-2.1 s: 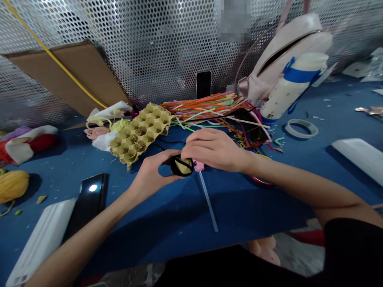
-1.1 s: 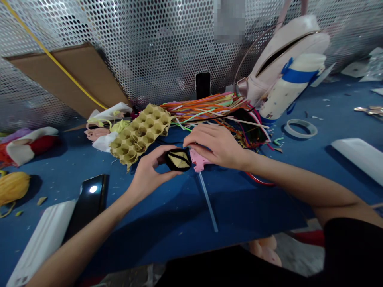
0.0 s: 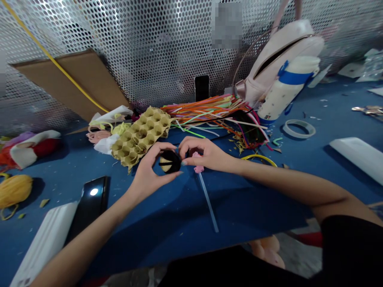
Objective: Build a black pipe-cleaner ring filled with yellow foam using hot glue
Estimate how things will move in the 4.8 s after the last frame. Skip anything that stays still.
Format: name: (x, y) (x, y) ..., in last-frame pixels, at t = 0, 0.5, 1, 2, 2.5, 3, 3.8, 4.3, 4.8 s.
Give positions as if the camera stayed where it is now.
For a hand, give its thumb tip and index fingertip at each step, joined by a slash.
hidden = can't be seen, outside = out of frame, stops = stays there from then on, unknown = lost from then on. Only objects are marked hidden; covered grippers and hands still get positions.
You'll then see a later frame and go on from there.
black pipe-cleaner ring with yellow center: (169, 162) (171, 158) (169, 156) (163, 162) (165, 157) (169, 154) (172, 162) (176, 172) (179, 175)
left hand: (182, 170)/(175, 150) (180, 166)/(178, 147) (179, 165)/(173, 147) (167, 177)/(160, 149) (163, 166)/(164, 145) (170, 159)/(168, 147) (178, 178)/(167, 154) (184, 190)/(171, 163) (186, 192)/(174, 169)
right hand: (181, 165)/(184, 161) (181, 164)/(184, 161) (184, 156)/(187, 158) (182, 162)/(185, 166) (183, 163)/(185, 166) (186, 160)/(188, 162) (188, 163)/(192, 163) (193, 169)/(197, 166) (196, 173)/(198, 166)

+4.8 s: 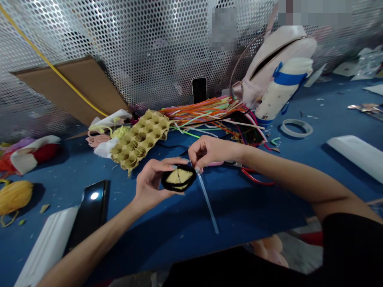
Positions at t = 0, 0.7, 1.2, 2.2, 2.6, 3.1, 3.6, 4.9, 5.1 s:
black pipe-cleaner ring with yellow center: (178, 177) (175, 169) (184, 174) (171, 159) (172, 160) (175, 161) stops
pink hot glue gun: (201, 167) (201, 167) (201, 167) (198, 162) (209, 149) (208, 160) (203, 164) (205, 160) (205, 160)
left hand: (186, 193)/(173, 171) (185, 187)/(170, 164) (188, 187)/(179, 159) (177, 165)/(170, 148) (177, 165)/(172, 150) (180, 167)/(175, 152) (183, 169)/(179, 154) stops
right hand: (194, 175)/(197, 167) (191, 164)/(195, 160) (191, 146)/(191, 147) (212, 164)/(205, 159) (215, 154)/(210, 145) (213, 167)/(209, 169) (206, 171)/(206, 175) (207, 167)/(214, 174) (208, 167)/(215, 173)

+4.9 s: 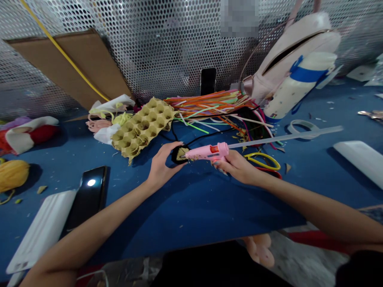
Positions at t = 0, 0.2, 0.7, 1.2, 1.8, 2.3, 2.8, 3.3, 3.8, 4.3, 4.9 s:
pink hot glue gun: (212, 152) (212, 152) (214, 152) (215, 151) (216, 150) (216, 149) (217, 147) stops
right hand: (212, 161)/(217, 168) (212, 160)/(218, 168) (213, 160)/(220, 167) (214, 159)/(222, 167) (215, 158)/(226, 166) (215, 156)/(226, 168) (216, 155)/(224, 165) (217, 152)/(213, 162) (219, 150)/(217, 161) stops

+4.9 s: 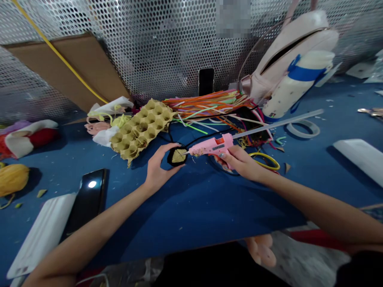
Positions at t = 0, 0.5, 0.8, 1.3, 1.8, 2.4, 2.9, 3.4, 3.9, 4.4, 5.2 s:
black pipe-cleaner ring with yellow center: (177, 156) (176, 156) (176, 156) (175, 155) (175, 156) (176, 156) (176, 155) (175, 155) (171, 152) (163, 145) (179, 158)
pink hot glue gun: (217, 146) (217, 144) (217, 143) (217, 142) (218, 142) (216, 144) (219, 142) (217, 143) (217, 143) (207, 151) (203, 154)
left hand: (183, 163)/(178, 146) (182, 162)/(177, 146) (182, 162)/(176, 145) (182, 162)/(175, 145) (182, 162)/(176, 145) (182, 162)/(176, 146) (182, 162)/(176, 145) (182, 162)/(175, 145) (179, 159)/(170, 141) (174, 152)/(159, 133) (186, 166)/(181, 147)
right hand: (218, 152)/(217, 163) (218, 150)/(220, 161) (218, 149)/(223, 161) (218, 148)/(222, 160) (218, 148)/(222, 160) (217, 151)/(223, 162) (219, 148)/(220, 160) (218, 149)/(219, 159) (217, 152)/(220, 158) (213, 155)/(210, 147) (190, 132)/(172, 133)

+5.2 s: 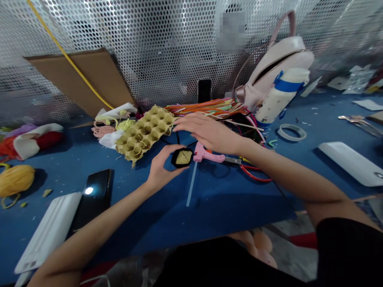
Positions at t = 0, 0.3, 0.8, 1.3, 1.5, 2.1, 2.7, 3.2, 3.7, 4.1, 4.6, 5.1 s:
black pipe-cleaner ring with yellow center: (182, 158) (182, 158) (176, 150) (173, 149) (173, 149) (174, 151) (176, 151) (175, 151) (175, 152) stops
left hand: (188, 165)/(183, 147) (188, 166)/(184, 148) (182, 158)/(176, 142) (179, 156)/(173, 141) (179, 155)/(173, 141) (180, 158)/(174, 142) (181, 159)/(175, 143) (181, 158)/(174, 142) (182, 160)/(175, 142) (184, 161)/(176, 143) (186, 165)/(177, 145) (183, 161)/(176, 144)
right hand: (192, 134)/(176, 134) (183, 140)/(179, 145) (193, 139)/(191, 140) (195, 146)/(196, 148) (196, 147)/(197, 149) (195, 140)/(196, 143) (196, 138)/(199, 142) (196, 139)/(198, 142) (193, 141)/(194, 144) (192, 144)/(192, 147) (192, 150)/(194, 151) (192, 148)/(195, 149)

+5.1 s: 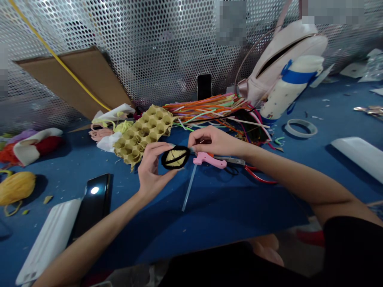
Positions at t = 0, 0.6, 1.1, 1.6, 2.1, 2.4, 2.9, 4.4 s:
black pipe-cleaner ring with yellow center: (175, 158) (179, 157) (179, 158) (180, 158) (177, 157) (176, 157) (178, 160) (180, 166)
left hand: (182, 165)/(173, 148) (181, 164)/(180, 147) (182, 163)/(182, 149) (182, 163)/(181, 148) (180, 164)/(178, 147) (179, 164)/(176, 148) (179, 167)/(178, 151) (185, 174)/(181, 152)
right hand: (191, 152)/(194, 152) (194, 150)/(194, 154) (191, 152)/(196, 156) (191, 153)/(195, 158) (194, 147)/(192, 152) (194, 148)/(194, 153) (195, 149)/(195, 155) (194, 159)/(191, 165)

